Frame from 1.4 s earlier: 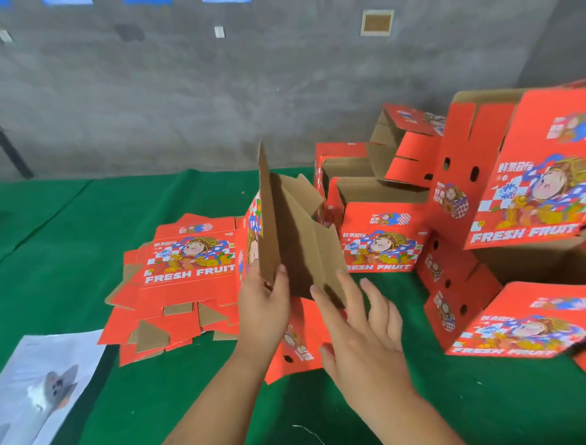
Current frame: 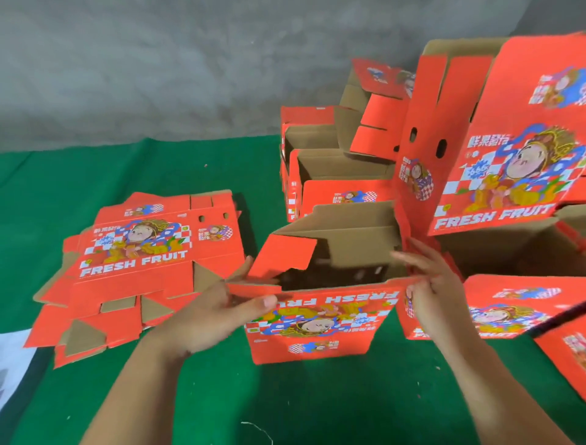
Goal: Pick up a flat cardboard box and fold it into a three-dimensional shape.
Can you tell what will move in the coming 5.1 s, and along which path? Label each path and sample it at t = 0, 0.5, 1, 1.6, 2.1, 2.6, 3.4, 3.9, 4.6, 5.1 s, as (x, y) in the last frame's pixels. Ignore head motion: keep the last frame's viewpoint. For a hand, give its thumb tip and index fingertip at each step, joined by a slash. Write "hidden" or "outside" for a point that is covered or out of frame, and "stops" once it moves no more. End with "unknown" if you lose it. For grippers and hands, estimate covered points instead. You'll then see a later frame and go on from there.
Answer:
red fresh fruit cardboard box: (320, 284) (332, 274) (326, 295) (323, 292) (332, 298) (328, 292) (331, 305) (320, 337) (329, 292) (331, 325)
left hand: (275, 301)/(285, 285) (280, 279)/(265, 258) (263, 285)/(230, 251) (270, 286)/(224, 250) (295, 284)/(293, 258) (298, 243)/(281, 225) (263, 236)/(255, 233) (236, 286)/(261, 306) (260, 309)/(248, 252) (246, 297)/(275, 305)
right hand: (419, 281)/(391, 254) (397, 277)/(393, 265) (405, 291)/(401, 292) (329, 267)/(338, 220) (348, 272)/(347, 243) (375, 280)/(372, 288) (381, 240)/(383, 248) (380, 278)/(365, 288) (384, 346)/(372, 310) (411, 411)/(410, 342)

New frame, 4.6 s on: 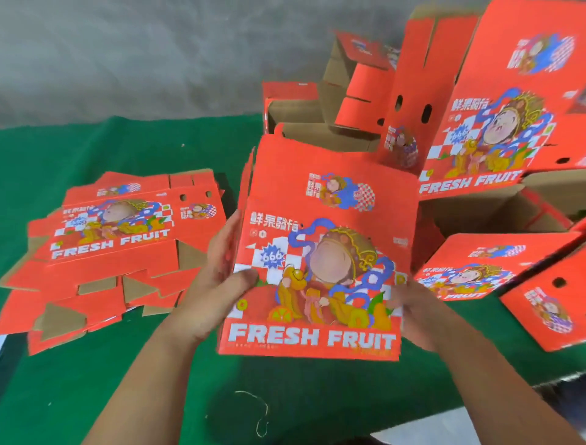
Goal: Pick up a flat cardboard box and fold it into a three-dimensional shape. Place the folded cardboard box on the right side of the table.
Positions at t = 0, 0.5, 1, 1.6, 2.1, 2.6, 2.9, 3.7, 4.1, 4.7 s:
red fresh fruit cardboard box: (322, 257) (326, 288) (402, 305) (529, 339) (549, 288) (468, 294) stops
red fresh fruit cardboard box: (130, 229) (130, 229) (130, 229) (130, 229) (130, 229) (130, 229) (130, 229) (146, 228) (152, 232) (213, 218)
left hand: (257, 271)/(243, 216) (241, 264)/(270, 271) (324, 342)/(334, 286) (421, 345)/(427, 297) (409, 342)/(413, 327) (340, 299)/(345, 298) (271, 297)/(266, 286) (193, 268)/(174, 248) (213, 272)/(202, 250) (214, 266)/(207, 241)
right hand: (376, 303)/(363, 272) (403, 357)/(401, 296) (467, 356)/(472, 327) (382, 377)/(421, 361) (469, 307)/(529, 312) (334, 303)/(352, 288) (262, 296)/(259, 287) (216, 251)/(228, 253) (235, 228)/(232, 231) (285, 218)/(281, 219)

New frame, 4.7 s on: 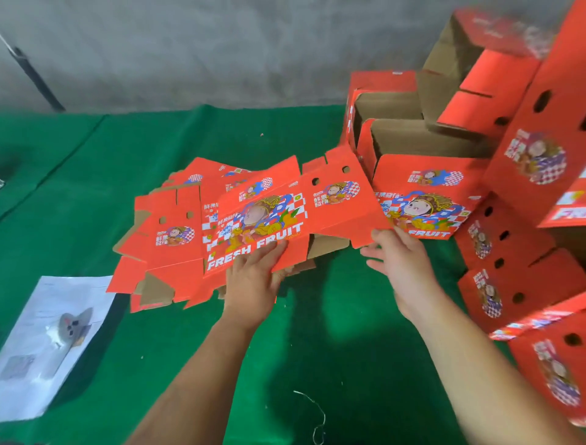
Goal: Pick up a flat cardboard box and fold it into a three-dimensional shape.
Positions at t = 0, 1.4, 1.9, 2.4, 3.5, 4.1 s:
red fresh fruit cardboard box: (288, 216) (547, 220) (550, 196) (535, 186) outside outside
left hand: (288, 268)/(283, 240) (400, 306)/(416, 304) (432, 261)/(444, 258) (356, 242)/(304, 209) (374, 247)/(362, 243) (342, 243)/(343, 226)
right hand: (372, 232)/(367, 232) (433, 269)/(456, 203) (483, 275)/(452, 245) (464, 263)/(453, 261) (474, 278)/(463, 254) (511, 243)/(490, 235)

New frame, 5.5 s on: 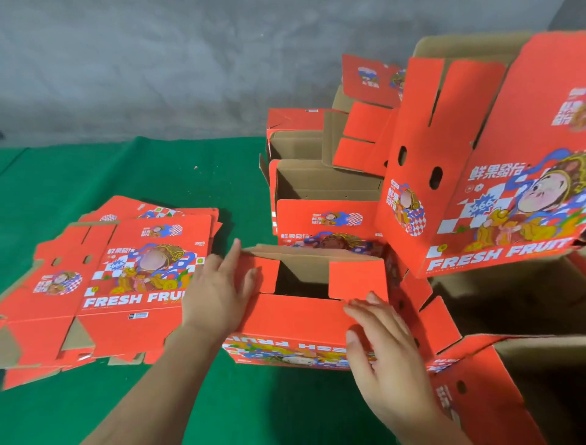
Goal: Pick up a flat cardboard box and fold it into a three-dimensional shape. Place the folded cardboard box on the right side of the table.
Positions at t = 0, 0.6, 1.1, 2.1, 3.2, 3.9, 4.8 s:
red fresh fruit cardboard box: (307, 307) (307, 316) (301, 323) (296, 317) (347, 264) (342, 254) (342, 254)
red fresh fruit cardboard box: (110, 283) (110, 283) (110, 283) (110, 283) (110, 283) (110, 283) (97, 286)
left hand: (256, 266)/(235, 236) (268, 303)/(226, 276) (194, 283)/(216, 280) (241, 379)/(240, 351) (295, 321)/(307, 297) (189, 344)/(192, 335) (116, 362)/(115, 314)
right hand: (354, 330)/(346, 304) (324, 309)/(352, 255) (379, 261)/(348, 281) (346, 374)/(355, 338) (315, 322)/(308, 318) (208, 343)/(208, 327) (204, 322)/(198, 309)

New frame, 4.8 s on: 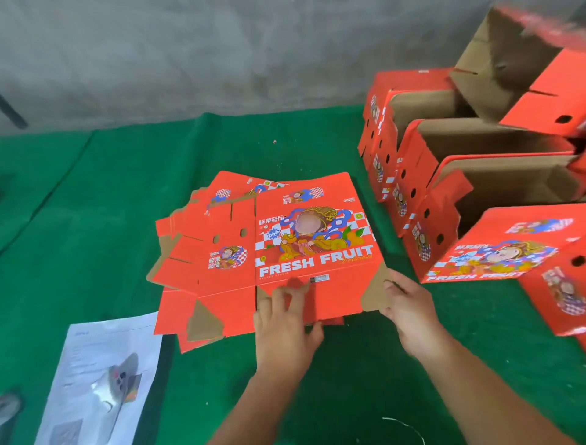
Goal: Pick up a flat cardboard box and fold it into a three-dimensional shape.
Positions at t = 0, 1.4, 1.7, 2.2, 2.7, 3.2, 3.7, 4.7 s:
red fresh fruit cardboard box: (279, 252) (438, 305) (436, 330) (451, 301) (470, 313) (450, 301) (365, 285) (453, 309)
left hand: (319, 321)/(307, 278) (406, 328)/(427, 326) (403, 322)/(414, 326) (418, 237)/(402, 240) (489, 290)/(453, 254) (376, 284)/(358, 287) (358, 255)/(339, 256) (370, 244)/(350, 244)
right hand: (389, 283)/(383, 270) (534, 356)/(581, 297) (551, 339)/(585, 307) outside outside outside (533, 275)/(548, 224) (558, 307)/(551, 315)

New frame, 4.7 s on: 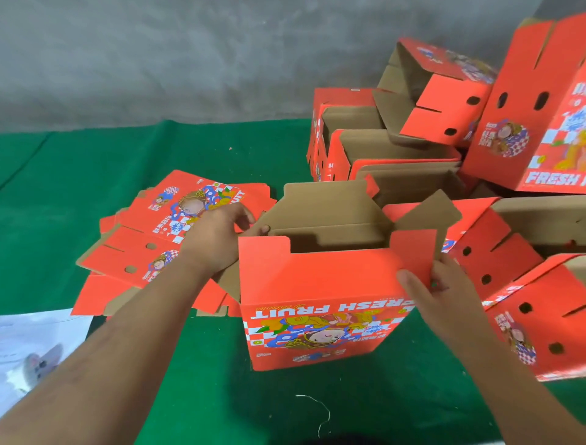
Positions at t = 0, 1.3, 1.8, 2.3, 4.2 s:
red fresh fruit cardboard box: (330, 280) (325, 283) (324, 278) (330, 287) (311, 267)
left hand: (267, 227)/(252, 227) (298, 285)/(293, 256) (295, 248)/(274, 202) (309, 258)/(283, 230) (238, 294)/(224, 262)
right hand: (401, 273)/(401, 281) (333, 272)/(342, 216) (377, 264)/(397, 217) (346, 253)/(362, 209) (380, 299)/(392, 259)

